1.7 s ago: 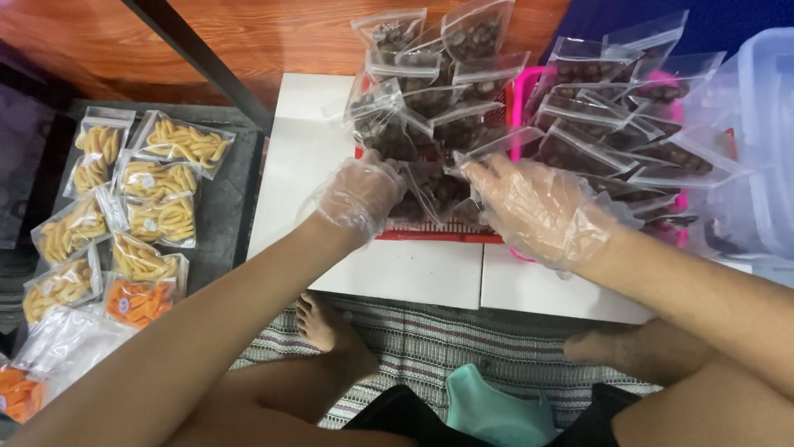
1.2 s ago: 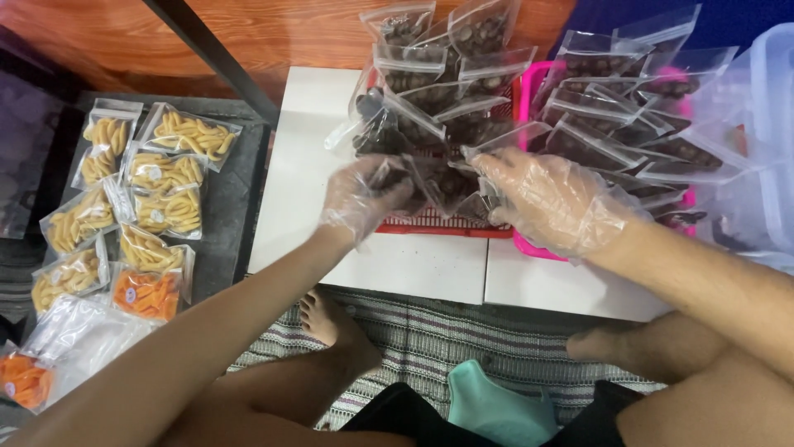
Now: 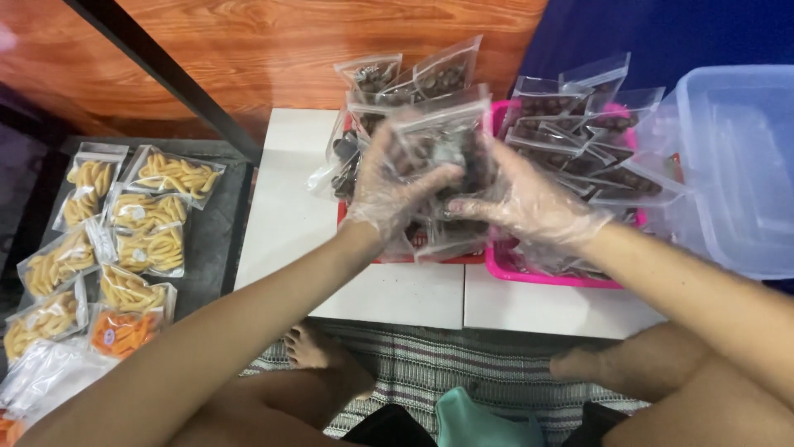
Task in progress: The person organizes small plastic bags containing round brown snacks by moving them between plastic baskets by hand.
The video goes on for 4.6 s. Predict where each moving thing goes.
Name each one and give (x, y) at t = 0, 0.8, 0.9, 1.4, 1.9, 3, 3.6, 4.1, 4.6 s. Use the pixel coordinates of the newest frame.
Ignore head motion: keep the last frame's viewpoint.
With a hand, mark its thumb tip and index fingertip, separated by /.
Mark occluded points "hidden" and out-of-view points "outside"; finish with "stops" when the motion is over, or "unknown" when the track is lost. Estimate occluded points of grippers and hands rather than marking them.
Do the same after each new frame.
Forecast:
clear zip bag of brown snack balls: (439, 161) (434, 144) (430, 145) (305, 174) (307, 208) (368, 227) (358, 230) (381, 219) (381, 219)
clear zip bag of brown snack balls: (413, 220) (413, 220) (413, 220) (413, 220) hidden (398, 197) (399, 184) (429, 135) (427, 116)
left hand: (463, 169)/(420, 109) (478, 184)/(461, 142) (466, 179)/(449, 138) (344, 202)/(336, 163) (341, 231)/(329, 182) (389, 243)/(382, 203) (369, 245)/(354, 197) (431, 193)/(417, 139) (438, 175)/(427, 130)
right hand: (457, 206)/(458, 158) (458, 148)/(458, 141) (444, 155)/(442, 142) (402, 231)/(401, 221) (374, 267)/(374, 235) (431, 206)/(423, 207) (428, 168)/(417, 170) (465, 111)/(461, 107) (420, 154)/(431, 113)

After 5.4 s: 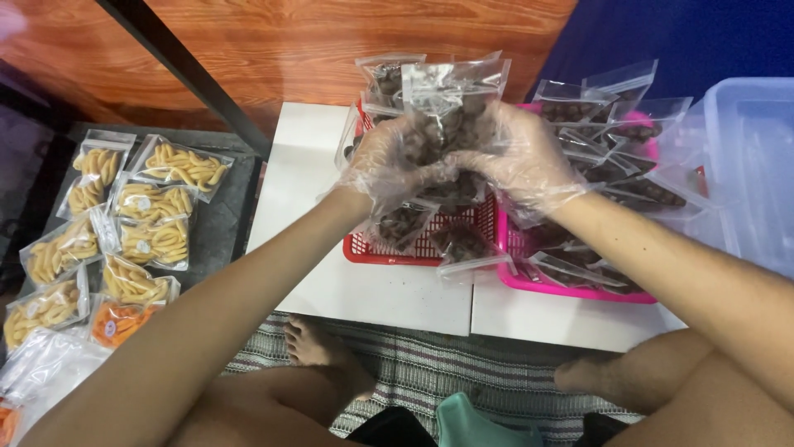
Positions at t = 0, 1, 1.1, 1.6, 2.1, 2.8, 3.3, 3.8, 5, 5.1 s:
clear zip bag of brown snack balls: (447, 114) (443, 130) (440, 132) (440, 160) (443, 163) (438, 173) (436, 191) (433, 233) stops
clear zip bag of brown snack balls: hidden hidden hidden hidden hidden hidden hidden (442, 190) (462, 156) (473, 140)
left hand: (462, 170)/(446, 133) (447, 132)/(440, 114) (440, 118)/(429, 105) (441, 138)/(441, 126) (437, 132)/(438, 127) (425, 139)/(423, 138) (442, 168)/(441, 154) (409, 258)/(417, 208) (460, 210)/(441, 126) (471, 210)/(465, 125)
right hand: (438, 159)/(455, 127) (456, 144)/(455, 105) (454, 144)/(453, 111) (459, 137)/(458, 129) (471, 145)/(469, 139) (459, 149)/(457, 150) (443, 170)/(447, 169) (433, 221)/(442, 212) (495, 119)/(490, 123) (505, 99)/(503, 97)

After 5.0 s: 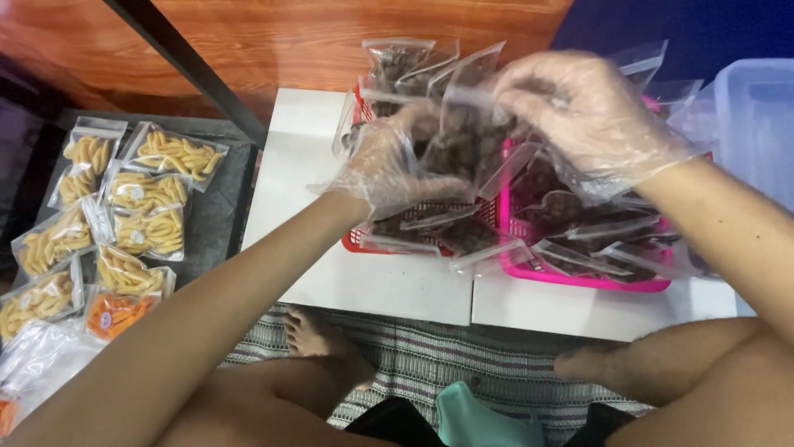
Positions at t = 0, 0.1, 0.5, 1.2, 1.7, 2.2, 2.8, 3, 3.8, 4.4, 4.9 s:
clear zip bag of brown snack balls: (468, 139) (480, 121) (503, 95) (501, 89) (501, 94) (476, 127) (455, 191) (447, 190) (441, 196) stops
clear zip bag of brown snack balls: hidden hidden hidden hidden hidden hidden hidden (399, 178) (375, 164) (402, 144) (421, 99)
left hand: (466, 196)/(445, 108) (477, 196)/(471, 107) (497, 175)/(498, 136) (503, 134)/(507, 93) (492, 145)/(489, 97) (428, 189)/(433, 157) (420, 201)/(421, 177) (385, 211)/(397, 165) (363, 168)/(367, 171) (422, 90)/(415, 83) (444, 121)/(427, 93)
right hand: (503, 100)/(497, 104) (514, 79)/(512, 76) (498, 130)/(508, 59) (497, 102)/(502, 60) (491, 106)/(495, 58) (474, 131)/(466, 89) (473, 194)/(479, 194) (467, 192)/(475, 194) (396, 204)/(398, 167) (391, 175)/(390, 129) (426, 150)/(425, 107)

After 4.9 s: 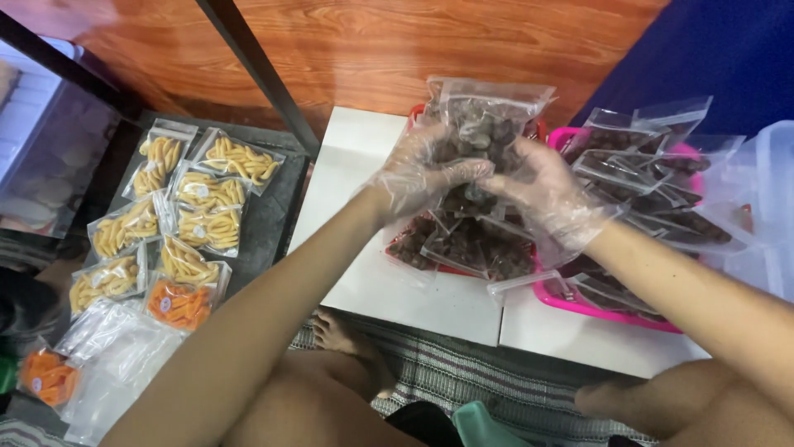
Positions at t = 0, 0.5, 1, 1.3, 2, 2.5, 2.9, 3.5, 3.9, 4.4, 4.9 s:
clear zip bag of brown snack balls: (479, 143) (516, 132) (538, 154) (542, 158) (527, 157) (462, 189) (438, 206) (464, 165) (460, 169) (461, 227) hidden
clear zip bag of brown snack balls: hidden hidden hidden hidden hidden hidden hidden (427, 211) (429, 215) (409, 221) (469, 204)
left hand: (502, 167)/(487, 140) (552, 141)/(530, 125) (554, 146)/(514, 122) (571, 182)/(541, 141) (542, 198)/(529, 153) (421, 278)/(420, 206) (400, 257)/(409, 253) (376, 215)/(420, 207) (398, 219)/(409, 215) (384, 200)/(386, 198) (306, 192)/(454, 165)
right hand: (477, 186)/(479, 148) (506, 172)/(512, 152) (532, 169)/(544, 143) (540, 137)/(550, 120) (513, 140)/(529, 105) (475, 201)/(470, 156) (450, 212)/(443, 176) (482, 163)/(488, 120) (489, 160)/(490, 117) (444, 230)/(431, 206) (465, 243)/(443, 170)

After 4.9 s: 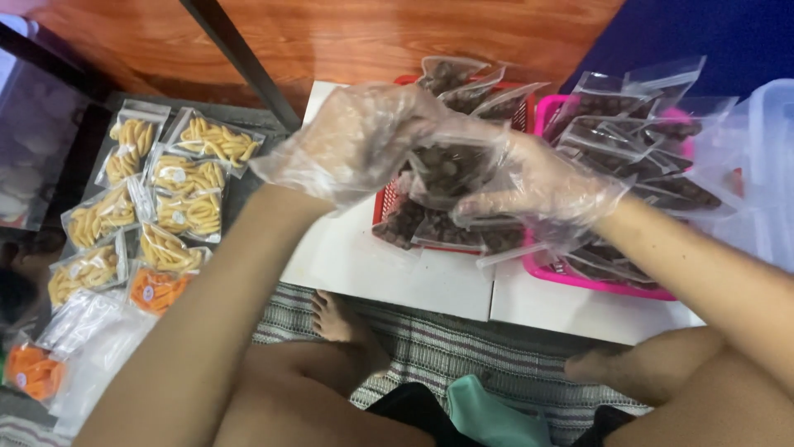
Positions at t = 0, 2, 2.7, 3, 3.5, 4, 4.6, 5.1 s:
clear zip bag of brown snack balls: (453, 170) (445, 171) (432, 187) (458, 179) stops
clear zip bag of brown snack balls: hidden hidden (477, 175) (504, 163) (537, 102) (521, 115) (498, 129) (494, 159)
left hand: (270, 159)/(434, 128) (436, 192)/(443, 157) (410, 173)/(416, 167) (451, 187)/(448, 139) (542, 151)/(548, 118) (529, 154)/(530, 127) (506, 168)/(507, 110) (408, 196)/(421, 155)
right hand: (451, 214)/(426, 138) (492, 173)/(494, 184) (492, 166)/(496, 175) (512, 136)/(499, 142) (536, 141)/(542, 74) (521, 141)/(521, 93) (522, 146)/(515, 89) (512, 147)/(506, 130)

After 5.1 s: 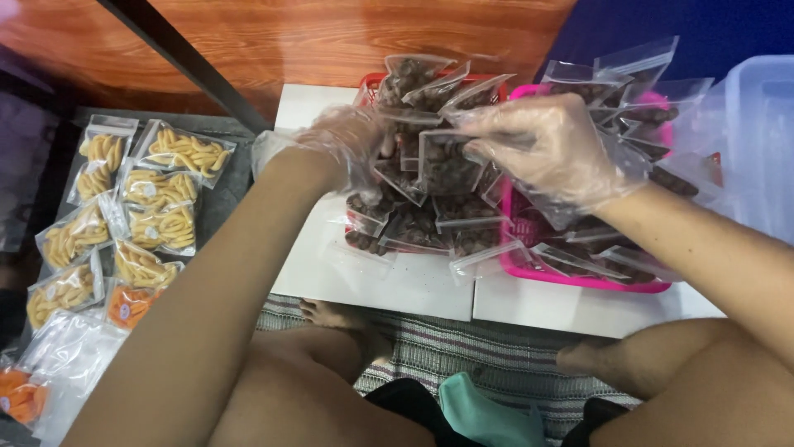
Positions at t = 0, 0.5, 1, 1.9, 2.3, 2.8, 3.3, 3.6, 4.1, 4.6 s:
clear zip bag of brown snack balls: (452, 161) (437, 178) (429, 165) hidden hidden hidden hidden hidden hidden hidden
clear zip bag of brown snack balls: hidden hidden hidden (480, 162) (518, 133) (531, 108) (522, 115) (524, 129) (502, 134) (497, 144)
left hand: (374, 202)/(385, 159) (372, 171)/(378, 183) (401, 188)/(402, 172) (439, 212)/(413, 161) (521, 201)/(495, 106) (550, 161)/(551, 119) (573, 140)/(561, 92) (548, 139)/(549, 87) (432, 182)/(444, 118) (415, 150)/(419, 132)
right hand: (469, 148)/(461, 131) (468, 196)/(446, 180) (444, 202)/(439, 173) (526, 165)/(465, 161) (545, 108)/(527, 89) (553, 95)/(556, 32) (541, 114)/(538, 79) (505, 134)/(516, 79) (496, 135)/(508, 89) (492, 144)/(497, 109)

